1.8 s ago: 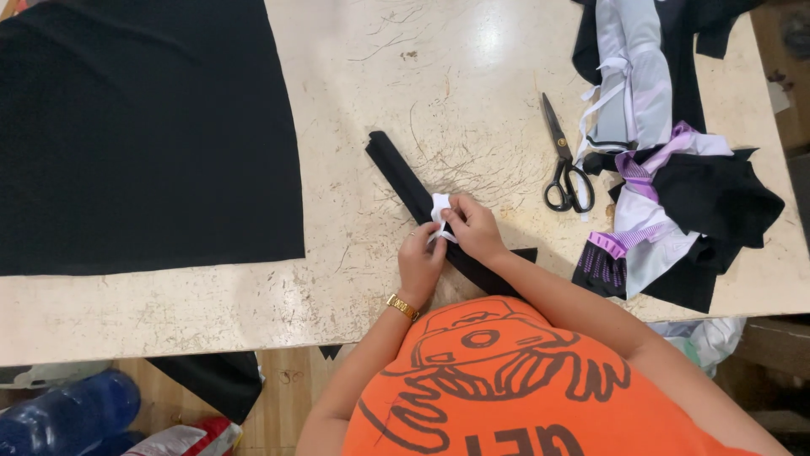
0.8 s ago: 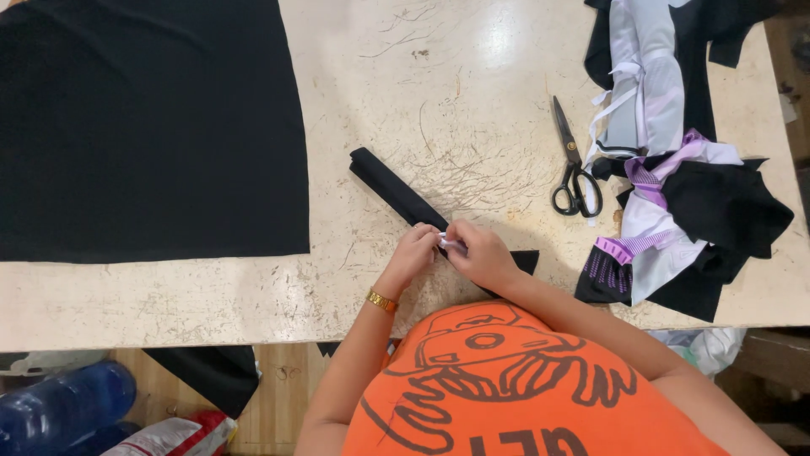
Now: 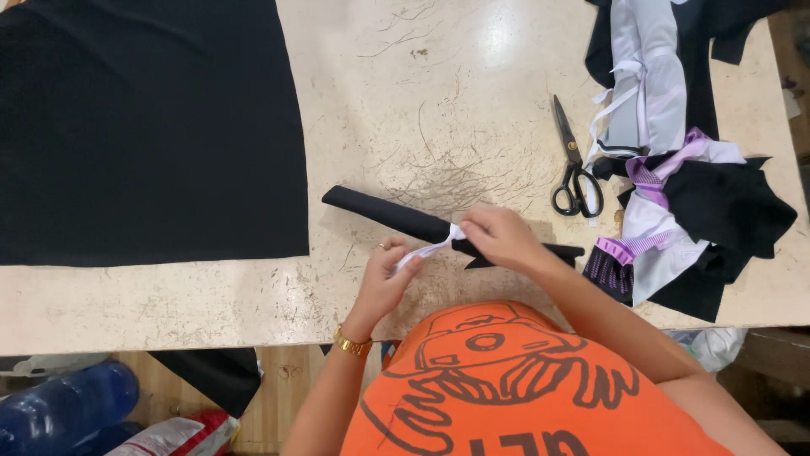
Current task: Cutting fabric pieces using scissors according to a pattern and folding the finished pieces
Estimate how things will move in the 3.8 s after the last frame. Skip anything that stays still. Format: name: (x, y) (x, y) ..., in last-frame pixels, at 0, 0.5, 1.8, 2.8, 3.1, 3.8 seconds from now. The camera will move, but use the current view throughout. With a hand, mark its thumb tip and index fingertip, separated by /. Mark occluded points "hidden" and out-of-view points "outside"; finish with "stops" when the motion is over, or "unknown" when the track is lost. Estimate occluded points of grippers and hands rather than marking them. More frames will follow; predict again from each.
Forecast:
rolled black fabric: (440, 232) (428, 248) (428, 229) (430, 233) (431, 236) (445, 214)
short white fabric strip: (443, 242) (431, 256) (445, 256) (442, 249) (441, 244) (481, 233)
left hand: (422, 257)/(415, 269) (419, 254)/(423, 255) (448, 256)/(450, 251) (433, 250)/(452, 237) (429, 245)/(447, 220) (463, 227)/(476, 212)
right hand: (459, 226)/(461, 228) (445, 233)/(456, 235) (456, 244)/(430, 228) (454, 234)/(455, 228) (460, 239)/(450, 235) (467, 239)/(468, 232)

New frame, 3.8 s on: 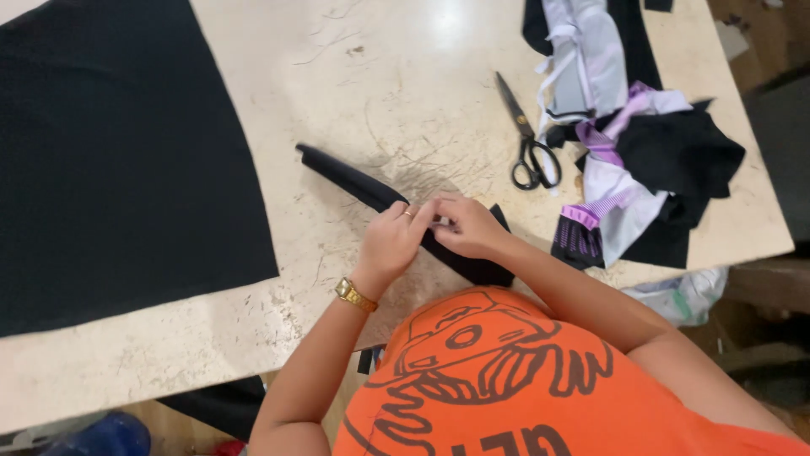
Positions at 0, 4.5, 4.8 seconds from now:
large black fabric sheet: (114, 158) (128, 219) (137, 244)
left hand: (422, 219)/(432, 202) (325, 223)/(326, 232) (388, 231)/(393, 228)
right hand: (431, 230)/(430, 223) outside/(616, 455) (397, 310)/(378, 268)

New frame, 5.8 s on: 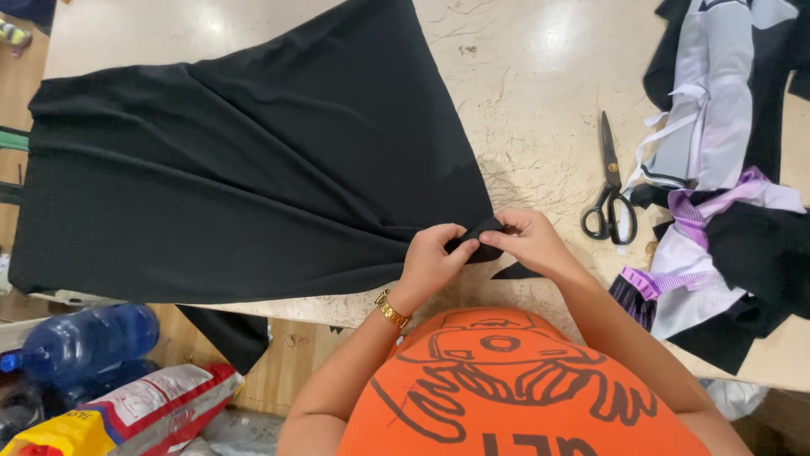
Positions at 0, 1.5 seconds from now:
large black fabric sheet: (247, 177) (230, 199)
left hand: (475, 243)/(470, 241) (400, 260)/(402, 257)
right hand: (481, 239)/(484, 234) (504, 234)/(506, 228)

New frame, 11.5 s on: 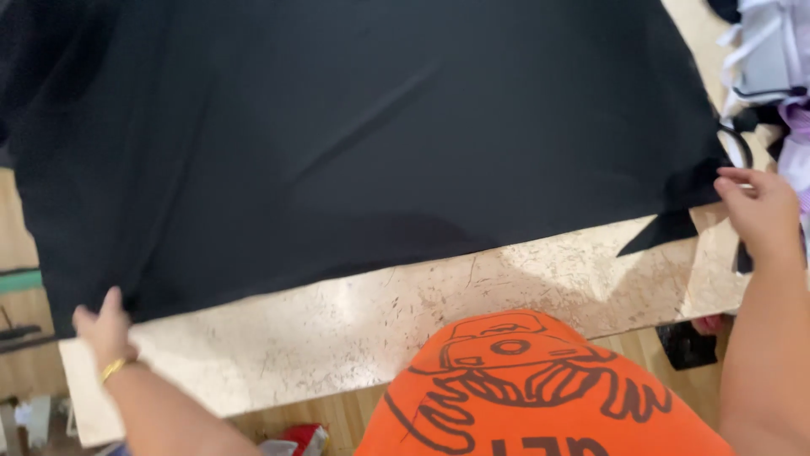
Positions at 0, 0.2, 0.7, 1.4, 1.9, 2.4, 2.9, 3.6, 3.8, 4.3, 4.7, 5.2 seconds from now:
large black fabric sheet: (354, 127) (367, 152) stops
small black triangular scrap: (661, 232) (642, 243) (714, 261) (763, 293) stops
grey and white fabric bundle: (775, 44) (775, 44) (775, 44) (775, 44) (775, 44) (673, 112) (542, 198) (543, 213) (532, 207) (572, 205) (658, 181) (531, 187)
long white fabric strip: (747, 44) (747, 44) (747, 44) (747, 44) (747, 44) (623, 147) (533, 221) (568, 171) (593, 159) (542, 216) (567, 219) (606, 200)
left hand: (115, 293)/(85, 310) (197, 256)/(145, 263) (301, 250)/(256, 243) (403, 254)/(359, 243) (447, 292)/(398, 292) (454, 278)/(418, 262) (582, 205)/(586, 175) (541, 193)/(520, 176) (539, 196)/(509, 169) (627, 258)/(561, 183) (667, 255)/(614, 162) (518, 250)/(504, 200)
right hand: (720, 182)/(723, 172) (651, 217)/(676, 196) (700, 276)/(704, 261) (793, 262)/(796, 255) outside unknown

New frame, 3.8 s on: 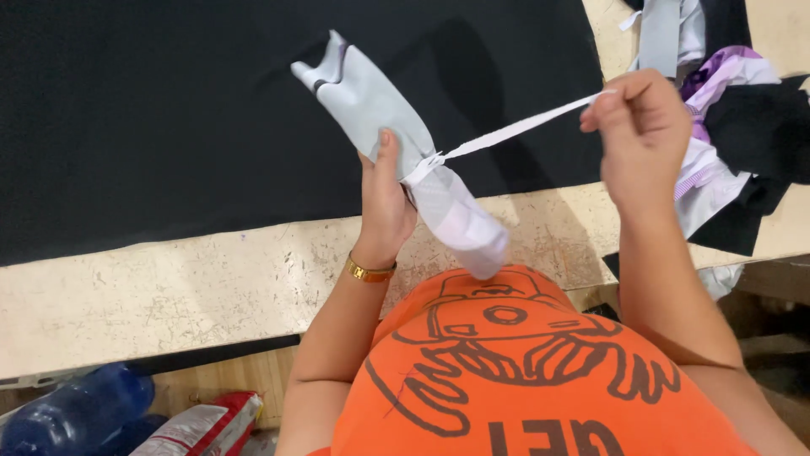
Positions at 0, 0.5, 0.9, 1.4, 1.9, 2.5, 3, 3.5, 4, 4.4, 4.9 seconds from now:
grey and white fabric bundle: (408, 158) (451, 162) (518, 138) (418, 142) (331, 214) (338, 215) (401, 162) (454, 172) (472, 162) (468, 167) (465, 154)
long white fabric strip: (506, 132) (454, 185) (476, 189) (522, 177) outside hidden hidden hidden hidden hidden hidden
black-handled scissors: (619, 115) (619, 115) (619, 115) (619, 115) (619, 115) (639, 95) (653, 98) stops
left hand: (387, 136)/(378, 112) (483, 213)/(435, 135) (512, 209)/(464, 110) (391, 201)/(372, 145) (333, 238)/(313, 201) (343, 244)/(324, 207) (424, 178)/(426, 121) (454, 155)/(433, 141) (447, 195)/(456, 142) (469, 201)/(455, 136) (389, 188)/(385, 150)
right hand: (606, 97)/(610, 93) (477, 180)/(477, 180) (501, 205)/(519, 208) (689, 225)/(684, 240) outside (627, 152)/(635, 134) (533, 177)/(521, 146) (500, 220)/(497, 213) (504, 188)/(518, 123) (552, 133)/(485, 146) (532, 128)/(535, 112)

